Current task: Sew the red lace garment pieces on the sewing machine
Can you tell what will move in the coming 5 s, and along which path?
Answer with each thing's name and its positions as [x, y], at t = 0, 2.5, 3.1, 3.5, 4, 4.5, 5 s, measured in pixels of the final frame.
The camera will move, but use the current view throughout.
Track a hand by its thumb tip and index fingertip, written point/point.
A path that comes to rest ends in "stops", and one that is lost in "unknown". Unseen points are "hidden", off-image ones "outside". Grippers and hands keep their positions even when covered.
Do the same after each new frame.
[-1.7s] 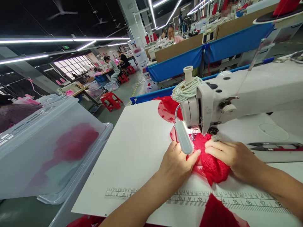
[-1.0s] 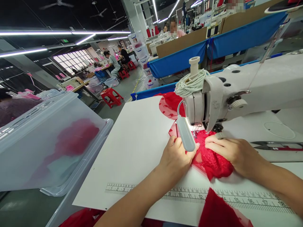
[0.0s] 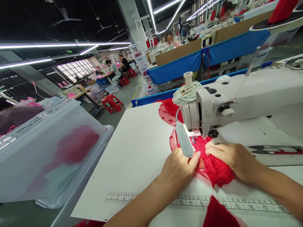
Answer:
red lace and mesh garment piece: [209, 161] [203, 151] [202, 152] [204, 154] stops
left hand: [191, 157]/[197, 153] [197, 153]/[186, 161] [207, 165]/[194, 165] [190, 159]/[192, 169] [211, 180]/[200, 167] [221, 198]/[200, 161] [221, 199]/[202, 160]

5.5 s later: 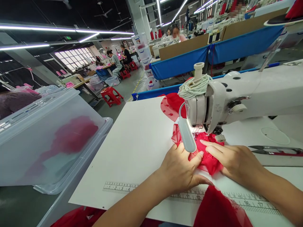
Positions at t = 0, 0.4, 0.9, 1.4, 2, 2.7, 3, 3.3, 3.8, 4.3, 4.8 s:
red lace and mesh garment piece: [203, 151] [203, 149] [203, 149] [203, 149] [203, 148] [201, 146] [202, 142] [202, 141] [201, 143] stops
left hand: [216, 189]/[199, 155] [212, 181]/[197, 152] [212, 178]/[196, 150] [222, 196]/[198, 152] [217, 189]/[198, 150] [203, 160]/[196, 148] [192, 152]/[198, 153] [194, 151]/[202, 151] [191, 154]/[194, 163] [223, 186]/[200, 162] [224, 187]/[199, 155]
right hand: [225, 160]/[209, 155] [224, 156]/[206, 150] [218, 152]/[204, 147] [229, 155]/[209, 153] [230, 152]/[211, 151] [213, 152]/[204, 148] unknown

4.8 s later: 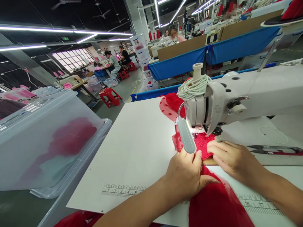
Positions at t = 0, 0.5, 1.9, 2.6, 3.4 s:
red lace and mesh garment piece: [200, 144] [199, 142] [197, 140] [198, 138] [198, 137]
left hand: [225, 188]/[199, 156] [220, 180]/[197, 152] [222, 183]/[198, 147] [224, 185]/[202, 148] [214, 172]/[198, 146]
right hand: [216, 150]/[209, 154] [218, 147]/[207, 150] [216, 146]/[205, 146] [213, 152]/[199, 151] [212, 149]/[200, 149]

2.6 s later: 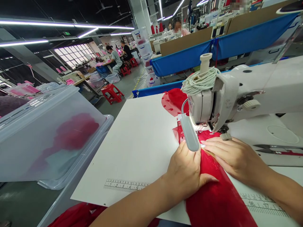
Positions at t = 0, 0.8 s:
left hand: [227, 184]/[205, 146] [217, 170]/[201, 144]

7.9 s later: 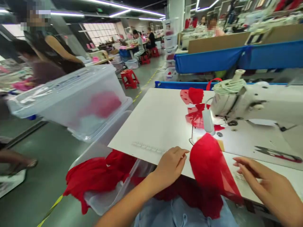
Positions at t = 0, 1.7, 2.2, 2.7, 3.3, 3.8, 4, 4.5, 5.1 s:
red lace piece with sheer edge: [212, 168] [226, 169] [225, 157] [221, 169] [218, 169] [221, 167] [217, 168] [216, 161] [218, 163]
left hand: [185, 157]/[192, 155] [221, 159]/[210, 169] [212, 152]/[213, 160] [221, 157]/[209, 158] [209, 149]/[210, 147] [213, 155]/[212, 157] [215, 152]/[208, 155] [194, 133]/[196, 136] [204, 138]/[208, 138]
right hand: [241, 169]/[236, 166] [236, 169]/[231, 158] unknown

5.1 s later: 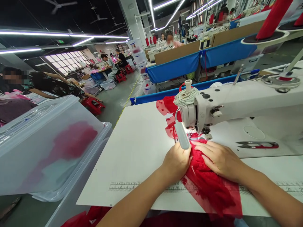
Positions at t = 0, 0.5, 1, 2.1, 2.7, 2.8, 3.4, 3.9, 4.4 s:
red lace piece with sheer edge: [210, 178] [211, 179] [212, 178] [211, 177] [214, 178] [214, 178] [214, 176] stops
left hand: [188, 153]/[193, 151] [187, 151]/[192, 145] [186, 151]/[192, 145] [188, 153]/[192, 143] [199, 162]/[190, 156] [202, 166]/[194, 152] [203, 172]/[195, 150] [201, 167]/[194, 146] [202, 165]/[190, 158]
right hand: [205, 154]/[192, 148] [205, 153]/[193, 146] [204, 151]/[194, 144] [204, 149]/[192, 143] [209, 152]/[199, 155] [209, 152]/[199, 154] [210, 151]/[200, 154] [209, 147]/[199, 149] [213, 153]/[201, 157]

